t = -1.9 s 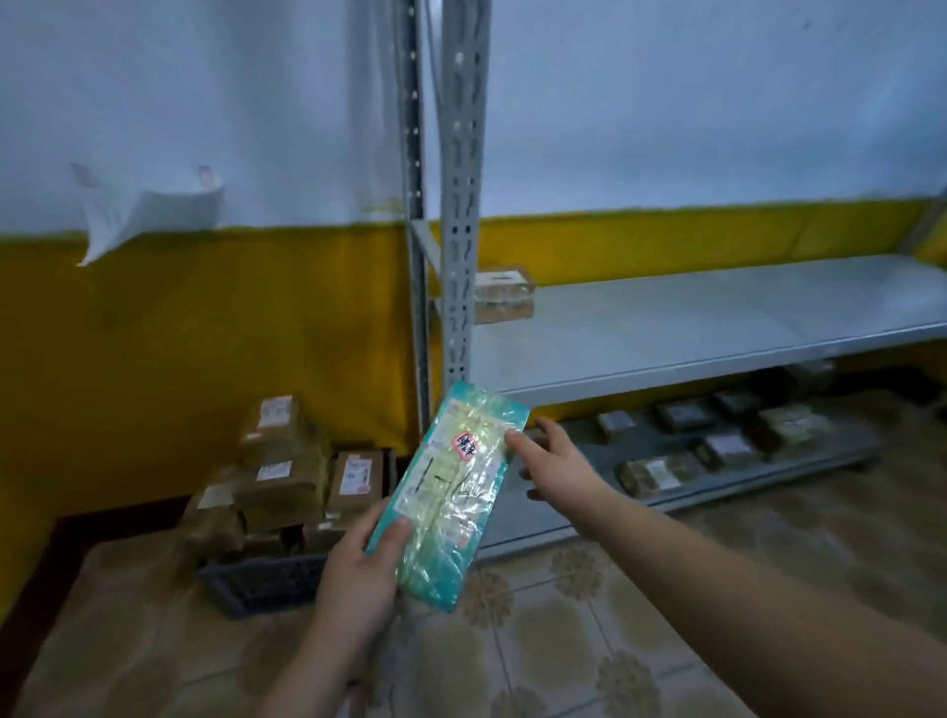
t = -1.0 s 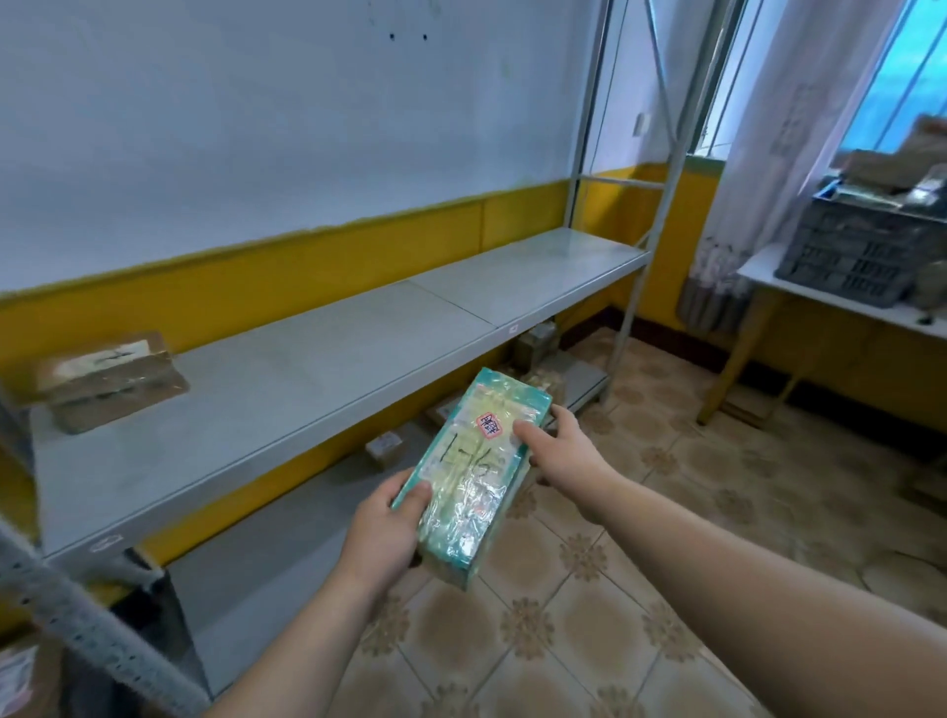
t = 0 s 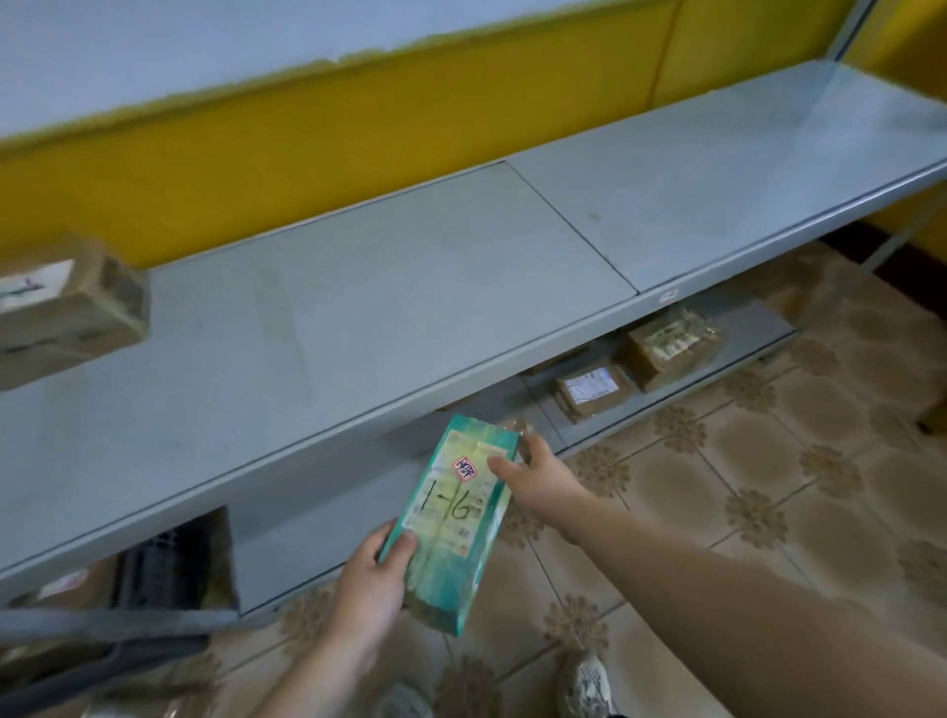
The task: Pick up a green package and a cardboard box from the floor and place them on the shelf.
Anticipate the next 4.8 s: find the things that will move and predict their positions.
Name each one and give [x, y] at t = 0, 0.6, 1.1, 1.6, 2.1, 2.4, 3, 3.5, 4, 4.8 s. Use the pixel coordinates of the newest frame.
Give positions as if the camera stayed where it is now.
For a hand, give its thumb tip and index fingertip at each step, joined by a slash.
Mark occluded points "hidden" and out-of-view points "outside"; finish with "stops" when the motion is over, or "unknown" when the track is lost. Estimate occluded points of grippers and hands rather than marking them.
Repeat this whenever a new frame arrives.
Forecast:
green printed box: [451, 518] [417, 458] [404, 437] [411, 433] [401, 426] [384, 416] [382, 410] [381, 406] [388, 406] [381, 416]
left hand: [410, 530]/[418, 523] [398, 467]/[396, 465] [386, 445]/[379, 443] [428, 442]/[402, 417] [401, 438]/[387, 399] [376, 429]/[379, 387] [389, 416]/[375, 383] [387, 411]/[375, 378] [409, 418]/[396, 393] [288, 641]/[260, 559]
right hand: [492, 452]/[514, 436] [426, 437]/[436, 421] [451, 445]/[456, 426] [455, 442]/[461, 425] [457, 437]/[468, 423] [458, 437]/[470, 424] [459, 430]/[471, 418] [462, 428]/[476, 418] [474, 430]/[491, 414] [408, 620]/[446, 545]

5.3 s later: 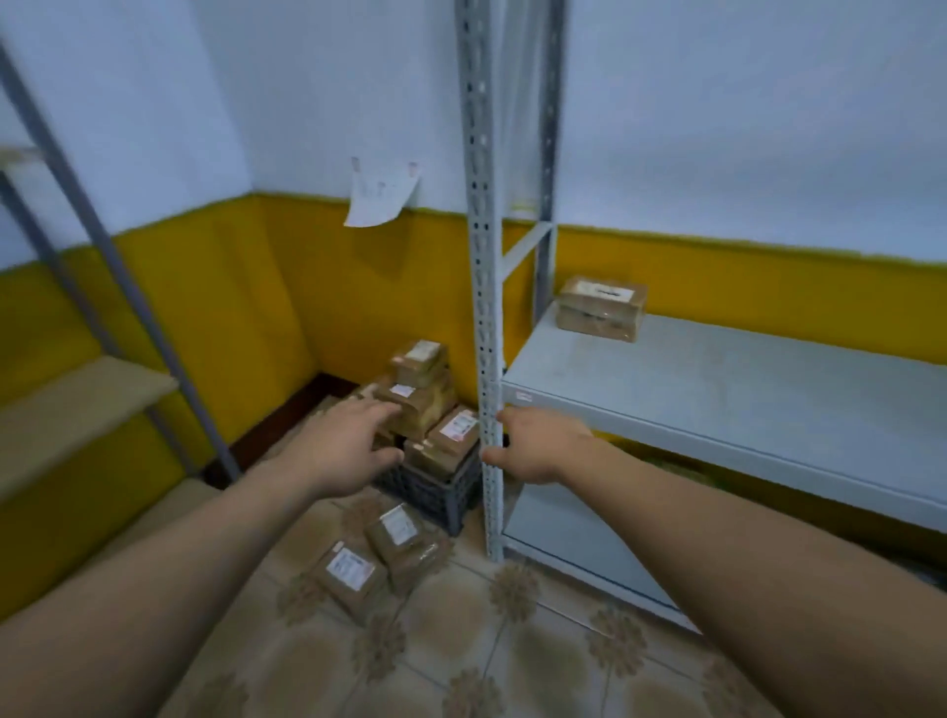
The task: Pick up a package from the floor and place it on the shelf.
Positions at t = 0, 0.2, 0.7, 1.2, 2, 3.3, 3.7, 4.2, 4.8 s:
large taped cardboard box: [407, 542] [407, 542] [407, 542] [407, 542] [400, 546] [322, 377] [292, 309] [198, 279] [208, 286]
left hand: [411, 449]/[404, 403] [307, 463]/[301, 413] [257, 461]/[253, 439] [327, 458]/[324, 465] [382, 530]/[379, 522] [282, 359]/[280, 349] [250, 300]/[242, 299] [154, 261]/[138, 248] [159, 301]/[186, 274]
right hand: [476, 445]/[498, 416] [377, 452]/[404, 427] [327, 446]/[354, 439] [389, 438]/[401, 443] [415, 539]/[436, 541] [344, 366]/[387, 356] [303, 300]/[335, 264] [217, 284]/[243, 233] [192, 231]/[242, 163]

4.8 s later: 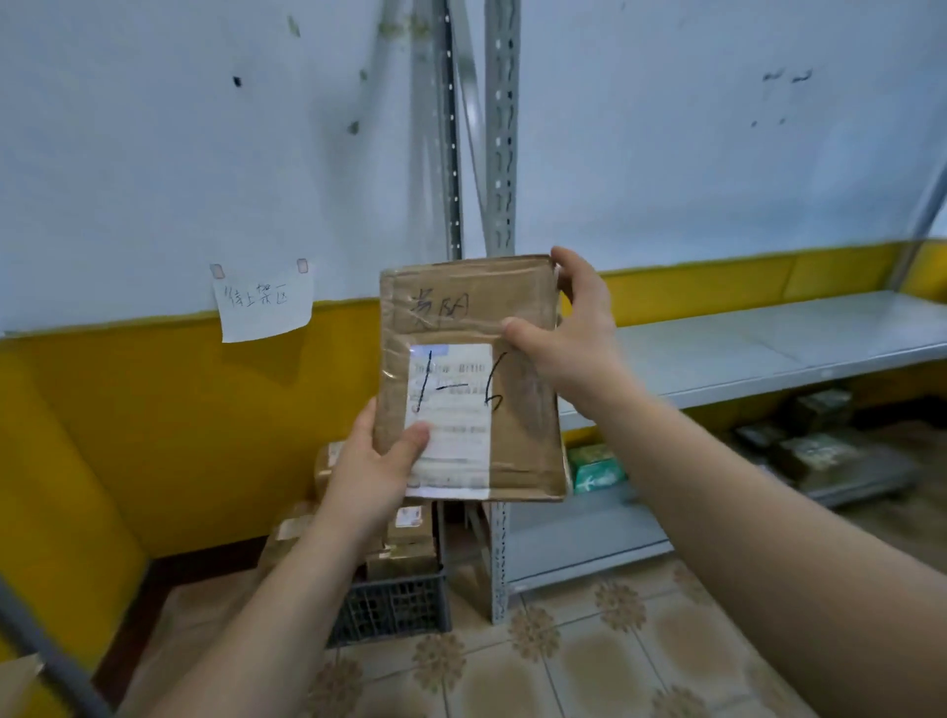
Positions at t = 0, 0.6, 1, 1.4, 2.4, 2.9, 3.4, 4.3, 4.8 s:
large taped cardboard box: [471, 379] [837, 372] [880, 358] [904, 355] [834, 405] [693, 462] [641, 507] [630, 507] [632, 505]
left hand: [428, 413]/[394, 386] [766, 392]/[782, 379] [816, 370]/[835, 361] [847, 356]/[859, 356] [795, 410]/[814, 406] [665, 463]/[666, 464] [619, 506]/[620, 506] [643, 521]/[633, 491] [641, 515]/[632, 491]
right hand: [503, 318]/[549, 247] [904, 450]/[928, 375] [930, 422]/outside outside [878, 424]/[866, 411] [720, 471]/[715, 462] [660, 501]/[660, 494] [668, 498]/[669, 488] [668, 499]/[669, 488]

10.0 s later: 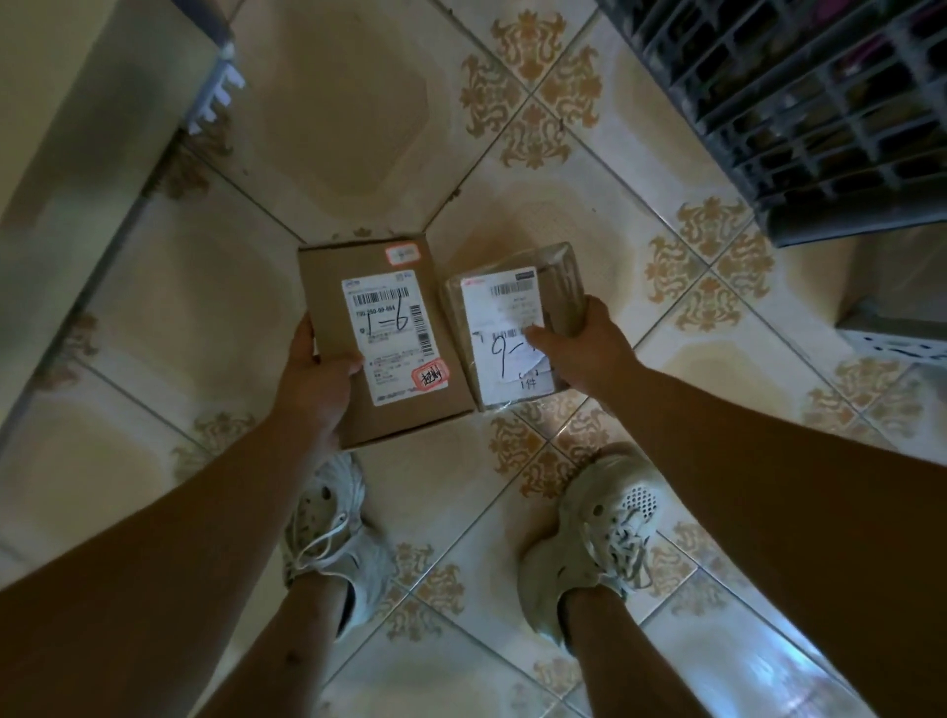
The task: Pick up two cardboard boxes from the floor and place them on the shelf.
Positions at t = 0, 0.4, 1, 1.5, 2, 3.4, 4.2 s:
flat brown box with red stickers: [385, 339] [360, 284] hidden hidden hidden hidden outside
small taped cardboard box: [516, 327] [558, 304] hidden hidden hidden hidden outside
left hand: [359, 364]/[328, 306] [315, 314]/[308, 237] unknown
right hand: [525, 330]/[568, 304] [588, 326]/[602, 288] unknown

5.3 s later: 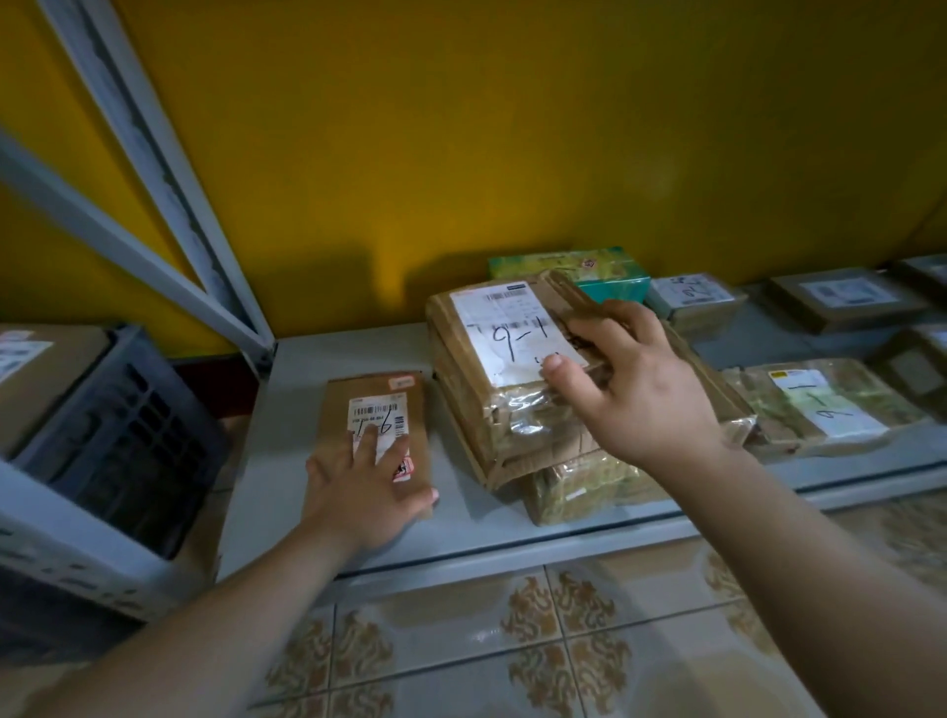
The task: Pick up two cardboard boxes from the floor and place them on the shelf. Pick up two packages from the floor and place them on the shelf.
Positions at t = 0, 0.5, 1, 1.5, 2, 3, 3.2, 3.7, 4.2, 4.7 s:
flat brown box with red stickers: [371, 437] [366, 373] [366, 356] stops
small taped cardboard box: [518, 373] [516, 372] [511, 370] [492, 374] [353, 478] [357, 467] [363, 463] [368, 460] stops
left hand: [434, 486]/[404, 427] [361, 420]/[372, 379] [370, 369]/[361, 340] [451, 340]/[441, 310] [338, 463]/[276, 444] [420, 477]/[379, 410] [429, 478]/[392, 412] [429, 464]/[396, 406] unknown
right hand: [544, 353]/[566, 321] [554, 361]/[555, 344] [553, 370]/[561, 347] [516, 388]/[577, 295] [400, 476]/[414, 409] [523, 418]/[541, 373] [513, 406]/[537, 367] [519, 404]/[544, 381] unknown

